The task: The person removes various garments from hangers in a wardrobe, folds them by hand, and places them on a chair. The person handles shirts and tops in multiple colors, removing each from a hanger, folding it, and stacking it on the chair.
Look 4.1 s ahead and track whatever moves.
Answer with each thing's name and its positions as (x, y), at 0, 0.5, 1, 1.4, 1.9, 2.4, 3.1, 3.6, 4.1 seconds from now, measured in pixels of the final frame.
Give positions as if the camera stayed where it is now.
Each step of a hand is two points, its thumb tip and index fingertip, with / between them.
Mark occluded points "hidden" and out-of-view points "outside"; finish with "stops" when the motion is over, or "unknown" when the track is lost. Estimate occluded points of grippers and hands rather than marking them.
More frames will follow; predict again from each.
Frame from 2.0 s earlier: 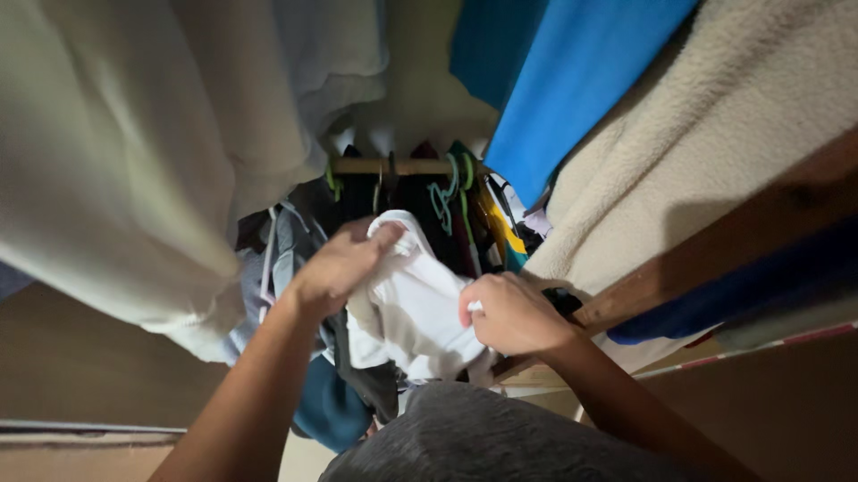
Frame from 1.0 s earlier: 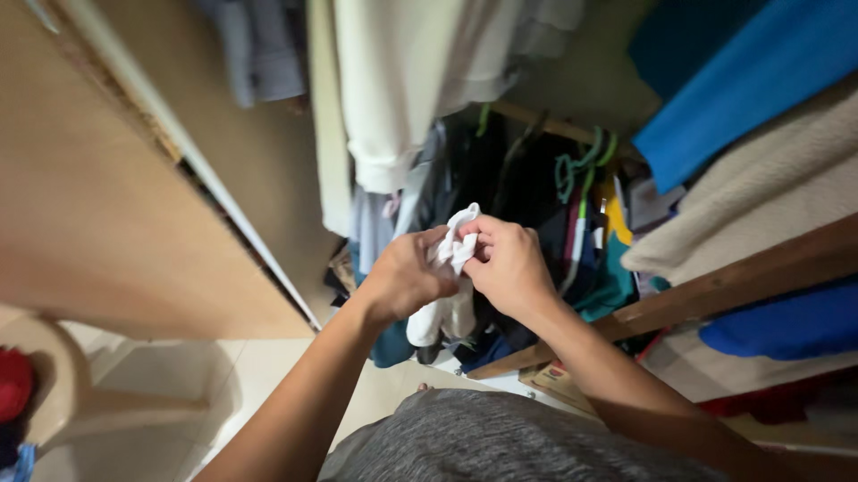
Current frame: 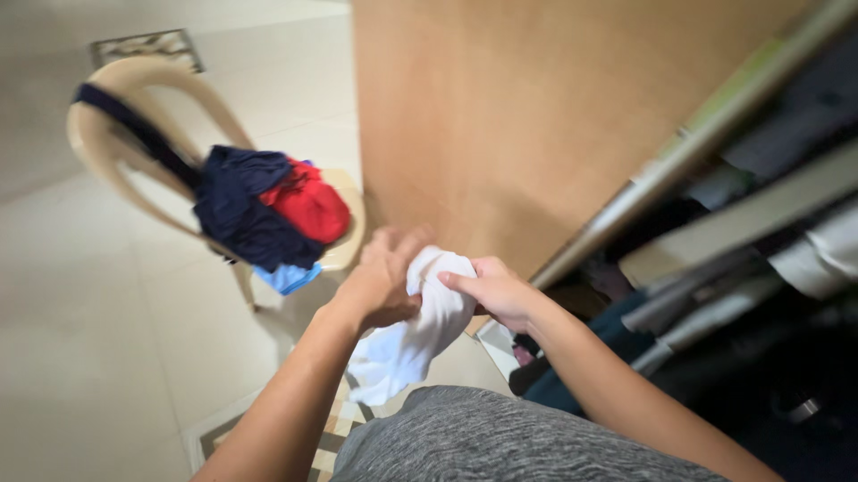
white shirt: (418, 321) (399, 293) (343, 234) (322, 224) (206, 171) (219, 193) hidden hidden hidden
left hand: (413, 289)/(418, 234) (398, 281)/(389, 242) (330, 199)/(279, 157) (318, 210)/(291, 177) (242, 209)/(232, 188) (274, 212)/(266, 215) (538, 191)/(524, 205) (838, 344)/(823, 358) outside
right hand: (443, 277)/(437, 280) (390, 238)/(378, 235) (345, 223)/(342, 214) (307, 182)/(310, 185) (289, 153)/(293, 169) (326, 147)/(329, 165) (533, 212)/(521, 224) (782, 376)/(749, 365) outside

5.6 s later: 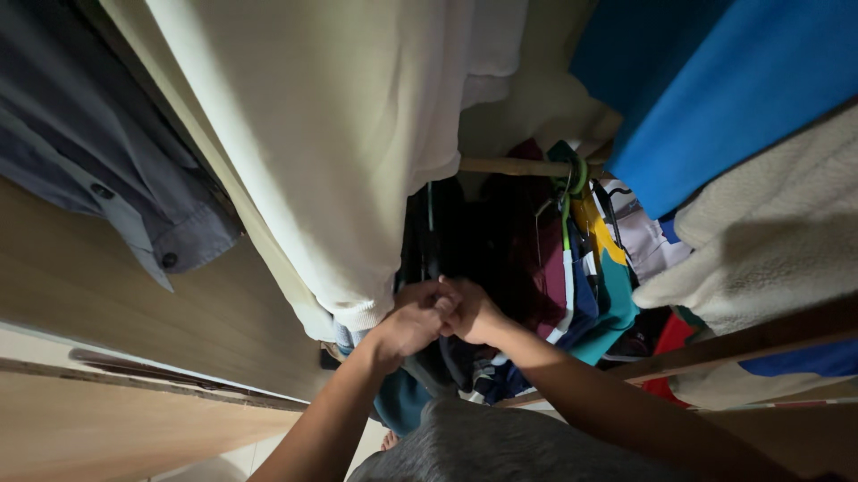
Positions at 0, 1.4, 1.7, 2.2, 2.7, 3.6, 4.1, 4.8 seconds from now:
dark maroon shirt: (526, 274) (500, 304) (507, 308) (517, 290) (522, 318) (524, 335) (523, 346) (546, 327)
metal wire hanger: (539, 234) (510, 233) (518, 228) (521, 223) (507, 228) (500, 257) (484, 234) (452, 240)
left hand: (451, 296)/(462, 299) (463, 290)/(468, 294) (473, 288)/(479, 294) (487, 277)/(494, 283) (513, 236)/(502, 199) (514, 215)/(528, 219) (491, 202)/(502, 202) (460, 246)/(439, 222)
right hand: (434, 292)/(433, 304) (500, 276)/(505, 258) (501, 270)/(505, 266) (514, 266)/(514, 264) (498, 314)/(509, 315) (514, 277)/(519, 268) (535, 312)/(526, 302) (553, 245)/(550, 244)

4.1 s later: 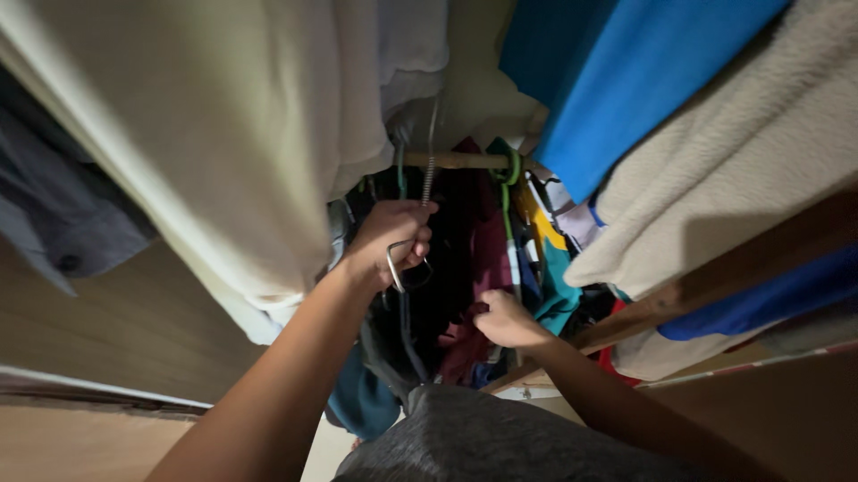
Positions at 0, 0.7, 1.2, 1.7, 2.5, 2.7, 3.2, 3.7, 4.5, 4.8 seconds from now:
dark maroon shirt: (465, 345) (465, 304) (489, 347) (449, 412) outside outside outside outside outside outside
metal wire hanger: (416, 234) (392, 249) (401, 223) stops
left hand: (426, 208)/(437, 209) (403, 258)/(381, 236) (454, 332)/(489, 286) (438, 320)/(455, 290) (415, 440)/(382, 363) (374, 426)/(372, 400) outside outside outside outside
right hand: (480, 317)/(471, 308) (484, 243)/(481, 243) (524, 263)/(519, 260) (480, 371)/(497, 351) (431, 411)/(400, 373) (418, 437)/(389, 387) outside/(315, 461) outside outside outside

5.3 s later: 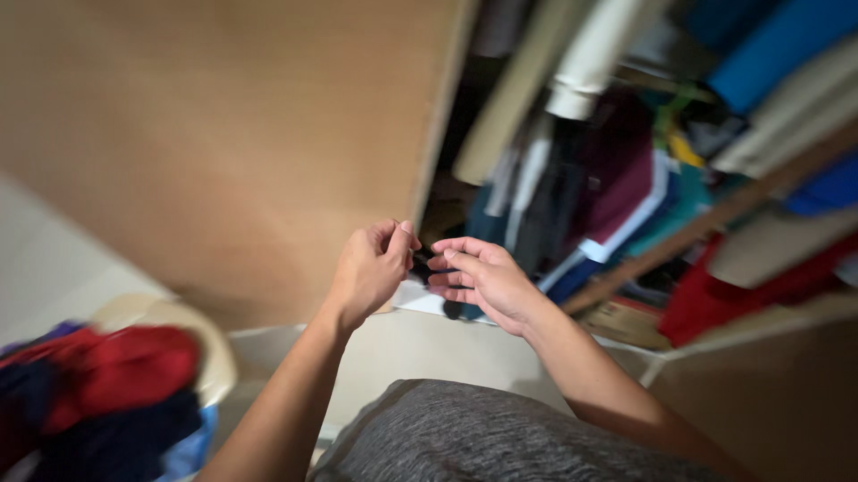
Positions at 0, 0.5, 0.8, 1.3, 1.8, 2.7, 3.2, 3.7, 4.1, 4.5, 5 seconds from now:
magenta shirt: (617, 167) (617, 167) (617, 167) (617, 167) (687, 153) (662, 161) (630, 177) (599, 207) (597, 218) (600, 215) (610, 249)
black plastic hanger: hidden hidden hidden hidden hidden hidden (715, 39) (666, 70) (674, 63) (674, 76) outside
left hand: (408, 222)/(414, 252) (554, 202)/(557, 211) (597, 190)/(602, 199) (640, 177)/(650, 185) (662, 152)/(668, 159) (666, 148)/(665, 156) (627, 118)/(603, 96) (590, 108)/(587, 122) (581, 117)/(586, 108) (590, 116)/(592, 124) (644, 145)/(635, 160)
right hand: (450, 253)/(436, 252) (594, 240)/(576, 237) (624, 231)/(611, 227) (664, 212)/(681, 206) (677, 193)/(696, 184) (661, 169)/(660, 170) (633, 188)/(639, 202) (606, 258)/(608, 261) (615, 251)/(618, 257) (620, 243)/(608, 238) (596, 241)/(605, 244)

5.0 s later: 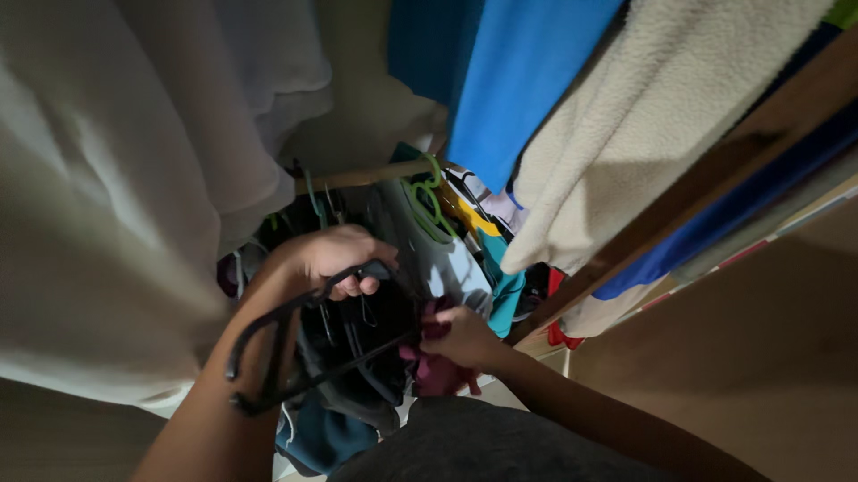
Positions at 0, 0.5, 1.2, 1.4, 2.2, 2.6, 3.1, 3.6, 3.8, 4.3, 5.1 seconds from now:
magenta shirt: (440, 359) (429, 352) (416, 343) (416, 347) (404, 379) (448, 385) (464, 389) (469, 401) (453, 395) (354, 467) outside
black plastic hanger: (328, 315) (343, 255) (304, 262) (306, 239) stops
left hand: (392, 258)/(395, 278) (345, 223)/(342, 240) (324, 267)/(316, 269) (370, 311)/(384, 270) (381, 325)/(393, 311) (385, 332)/(407, 301) (457, 349)/(460, 314) (459, 354)/(461, 307) (445, 350)/(450, 310) (292, 448)/(303, 419) outside
right hand: (423, 348)/(435, 331) (428, 369)/(447, 365) (418, 291)/(425, 308) (428, 291)/(431, 306) (435, 414)/(450, 362) (489, 338)/(479, 325) (482, 359)/(480, 338) (475, 349)/(478, 329) (450, 402)/(458, 319) (414, 391)/(413, 380) outside

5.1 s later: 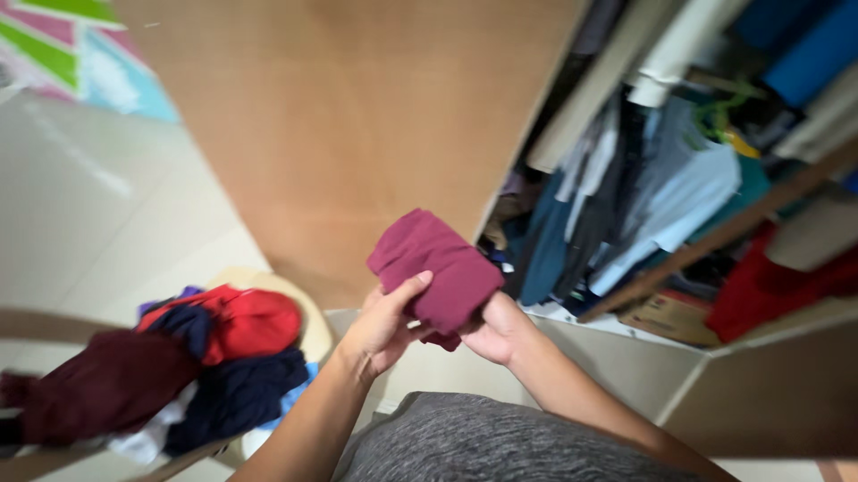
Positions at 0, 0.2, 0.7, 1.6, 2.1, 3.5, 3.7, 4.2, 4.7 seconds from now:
magenta shirt: (434, 273) (332, 279) (136, 362) (102, 351) hidden hidden hidden hidden hidden
lime green plastic hanger: (711, 118) (711, 118) (711, 118) (711, 118) (711, 118) (711, 118) (701, 114) (758, 104) (725, 133)
light blue shirt: (673, 194) (673, 194) (673, 194) (673, 194) (673, 194) (673, 194) (673, 197) (724, 179) (688, 218)
left hand: (421, 274)/(424, 261) (329, 273)/(324, 258) (140, 376)/(88, 360) (227, 277)/(227, 273) (490, 211)/(500, 219) (737, 140)/(725, 144) (694, 164)/(694, 162) (750, 126)/(744, 139) (725, 125)/(721, 138)
right hand: (462, 274)/(437, 265) (398, 310)/(397, 297) (358, 304)/(350, 300) (388, 273)/(376, 277) (530, 249)/(515, 246) (769, 189)/(753, 185) (760, 184)/(746, 181) (751, 164)/(752, 182) (721, 242)/(740, 256)

